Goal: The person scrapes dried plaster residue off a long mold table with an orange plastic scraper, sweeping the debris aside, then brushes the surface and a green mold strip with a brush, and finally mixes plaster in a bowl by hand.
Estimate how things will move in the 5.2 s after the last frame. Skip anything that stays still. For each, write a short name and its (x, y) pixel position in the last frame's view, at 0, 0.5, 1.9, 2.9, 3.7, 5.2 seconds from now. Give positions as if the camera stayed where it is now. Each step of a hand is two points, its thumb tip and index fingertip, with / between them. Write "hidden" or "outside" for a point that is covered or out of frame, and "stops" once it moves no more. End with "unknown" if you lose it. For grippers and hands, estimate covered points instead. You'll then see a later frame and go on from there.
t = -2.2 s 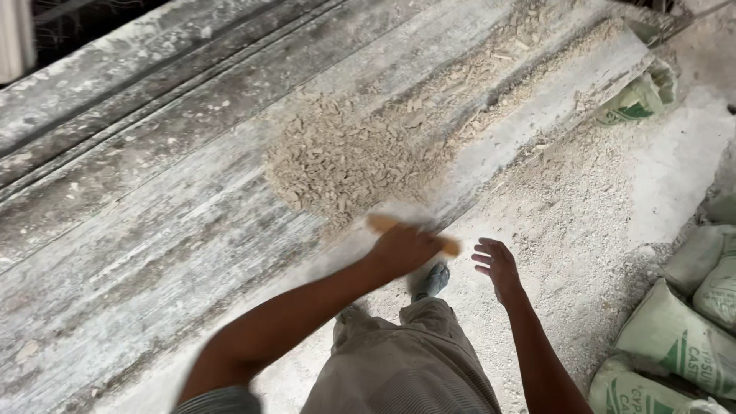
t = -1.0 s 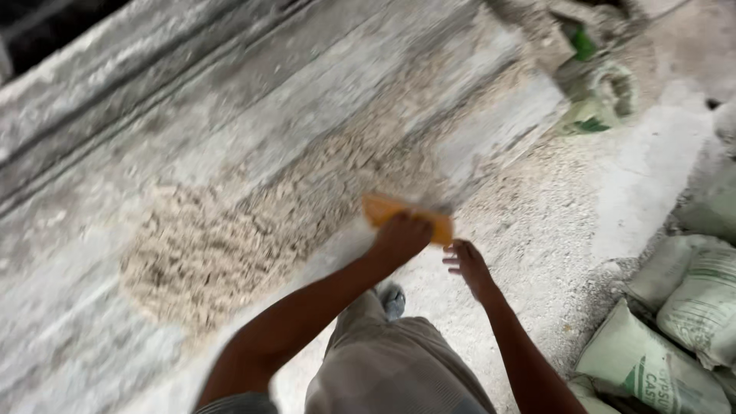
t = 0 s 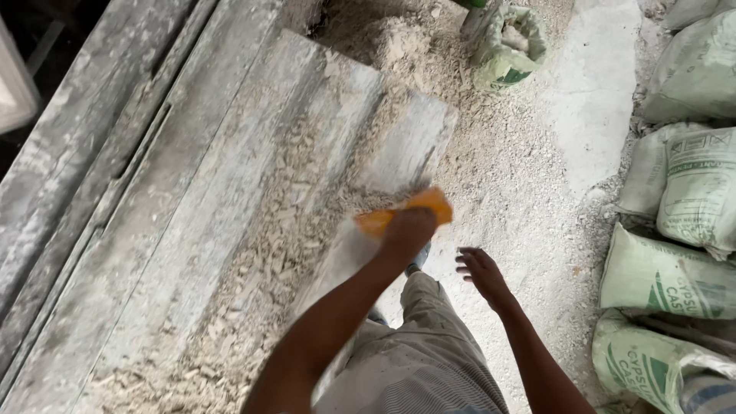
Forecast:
orange plastic scraper: (403, 213) (409, 152) (253, 393) outside outside (225, 338)
pile of dried plaster debris: (213, 362) (213, 362) (174, 391) (202, 324) (202, 324) (284, 233)
left hand: (419, 223)/(420, 214) (423, 157)/(421, 148) (237, 392)/(239, 390) outside outside (238, 326)/(227, 328)
right hand: (464, 256)/(458, 250) (485, 213)/(478, 211) (280, 313)/(266, 297) (247, 287)/(242, 264) (311, 234)/(308, 220) (308, 182)/(303, 169)

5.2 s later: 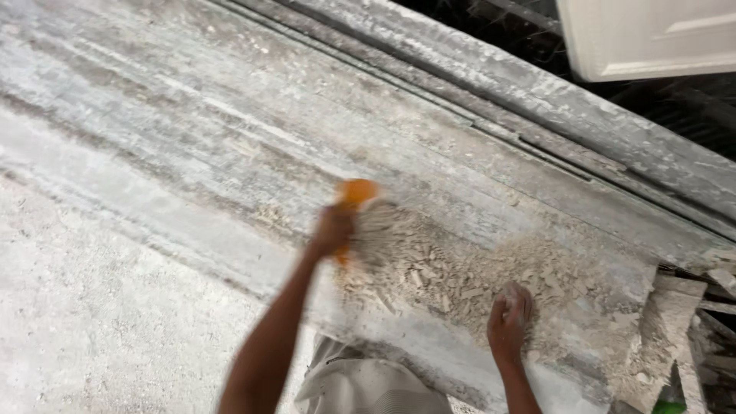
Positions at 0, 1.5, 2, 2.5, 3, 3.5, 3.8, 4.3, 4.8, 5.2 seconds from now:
orange plastic scraper: (351, 216) (464, 340) (452, 351) (635, 357) (402, 278) (549, 326) (382, 220) (588, 301) (522, 226) (543, 228)
pile of dried plaster debris: (449, 270) (516, 276) (527, 282) (502, 263) (523, 263) (564, 266) (575, 273) (628, 312) (605, 308) (613, 334)
left hand: (361, 228)/(359, 218) (474, 349)/(472, 351) (472, 365)/(473, 371) (634, 371)/(634, 372) (398, 271)/(397, 266) (546, 312)/(537, 294) (385, 219)/(381, 210) (587, 291)/(584, 276) (533, 239)/(520, 234) (556, 257)/(543, 239)
right hand: (501, 295)/(509, 285) outside/(513, 412) outside outside (595, 365)/(611, 358) (604, 363)/(622, 350) (602, 361)/(621, 353) (601, 363)/(620, 357) (595, 362)/(616, 356) (591, 359)/(610, 353)

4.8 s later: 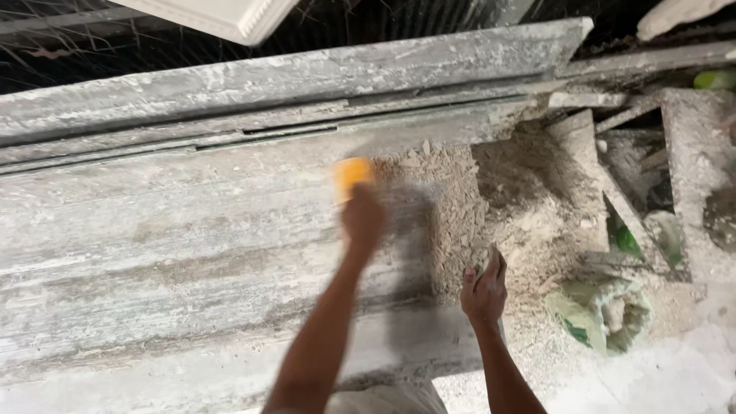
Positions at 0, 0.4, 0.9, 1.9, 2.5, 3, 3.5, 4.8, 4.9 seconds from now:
orange plastic scraper: (353, 184) (361, 177) (421, 189) (466, 304) (374, 301) (199, 367) (268, 312) (384, 307) (372, 305)
pile of dried plaster debris: (454, 213) (462, 237) (462, 237) hidden hidden hidden hidden hidden hidden
left hand: (368, 190)/(359, 190) (386, 197)/(373, 185) (417, 187)/(417, 179) (475, 298)/(475, 299) (361, 295)/(360, 296) (184, 374)/(179, 371) (256, 307)/(250, 293) (374, 297)/(368, 292) (362, 301)/(356, 298)
right hand: (471, 267)/(495, 246) (470, 266)/(491, 245) (475, 263)/(493, 244) (546, 317)/(536, 299) (488, 275)/(479, 276) (357, 307)/(358, 284) (390, 318)/(401, 288) (483, 304)/(504, 282) (487, 304)/(505, 282)

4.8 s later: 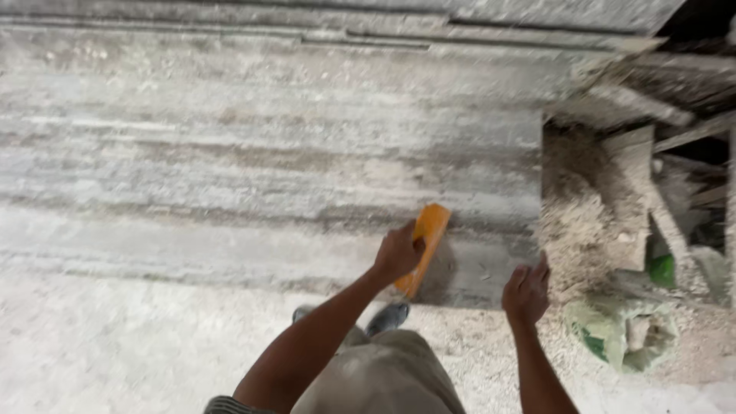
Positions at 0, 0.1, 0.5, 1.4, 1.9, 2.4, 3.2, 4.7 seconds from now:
orange plastic scraper: (422, 248) (412, 245) (484, 246) (123, 339) (119, 347) outside outside outside
left hand: (415, 236)/(409, 232) (402, 238)/(396, 236) (478, 239)/(472, 234) (121, 328)/(106, 330) (95, 352)/(107, 340) outside outside outside
right hand: (522, 263)/(544, 251) (525, 264)/(545, 253) (536, 276)/(553, 260) (371, 233)/(375, 223) (133, 277)/(126, 299) outside outside outside

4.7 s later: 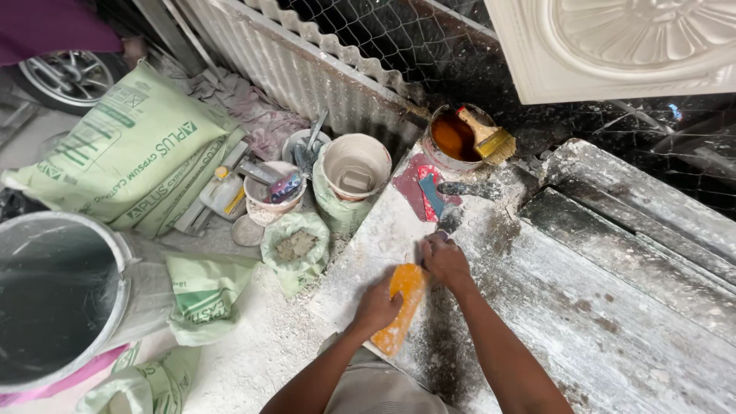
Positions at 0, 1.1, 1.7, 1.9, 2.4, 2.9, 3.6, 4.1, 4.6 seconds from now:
orange plastic scraper: (398, 308) (369, 229) (404, 173) (404, 180) stops
putty knife with purple and yellow handle: (446, 228) (459, 226) (478, 235) (459, 229) (460, 228) (488, 191) (457, 225) (505, 183) (546, 174)
dark plaster-crusted putty knife: (469, 190) (469, 190) (469, 190) (469, 190) (469, 190) (485, 196) (458, 220) (459, 187) (459, 187)
left hand: (399, 292)/(393, 268) (356, 211)/(349, 207) (410, 187)/(394, 188) (433, 238)/(422, 232) (435, 261)/(434, 246) (453, 210)/(452, 203) (413, 256)/(412, 246) (456, 229)/(454, 214) (512, 195)/(518, 179)
right hand: (425, 243)/(429, 237) (455, 254)/(472, 247) (465, 270)/(471, 269) (439, 273)/(445, 264) (508, 291)/(511, 281) (503, 232)/(505, 226) (508, 182)/(510, 176) (502, 282)/(505, 270) (498, 275)/(503, 266)

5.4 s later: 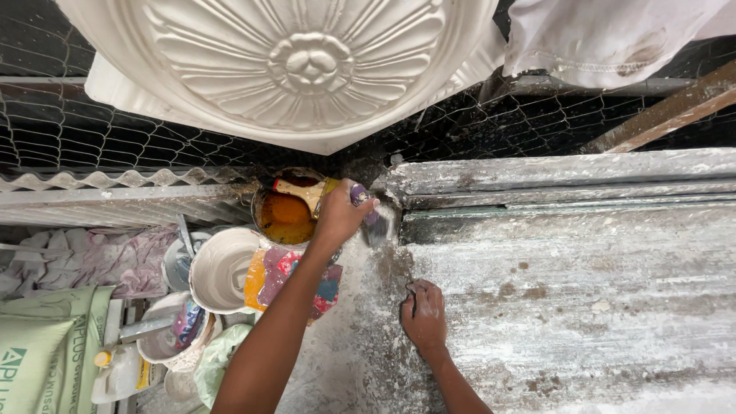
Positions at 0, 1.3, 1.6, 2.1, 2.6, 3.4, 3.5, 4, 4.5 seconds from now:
putty knife with purple and yellow handle: (368, 212) (385, 196) (377, 200) (359, 189) (363, 200) (335, 272) stops
long green mold strip: (575, 207) (575, 207) (575, 207) (575, 207) (575, 207) (575, 207) (575, 207) (728, 202) (687, 240)
left hand: (375, 204)/(356, 198) (387, 198)/(379, 187) (374, 205)/(374, 191) (368, 184)/(353, 183) (369, 202)/(359, 199) (396, 316)/(391, 288) (428, 335)/(434, 305) (478, 233)/(477, 198) (452, 252)/(449, 237)
right hand: (411, 298)/(412, 287) (410, 298)/(412, 286) (410, 296)/(412, 285) (410, 297)/(411, 286) (410, 298)/(413, 286) (415, 286)/(405, 272) (428, 287)/(402, 273) (535, 321)/(520, 339) (666, 295)/(642, 289)

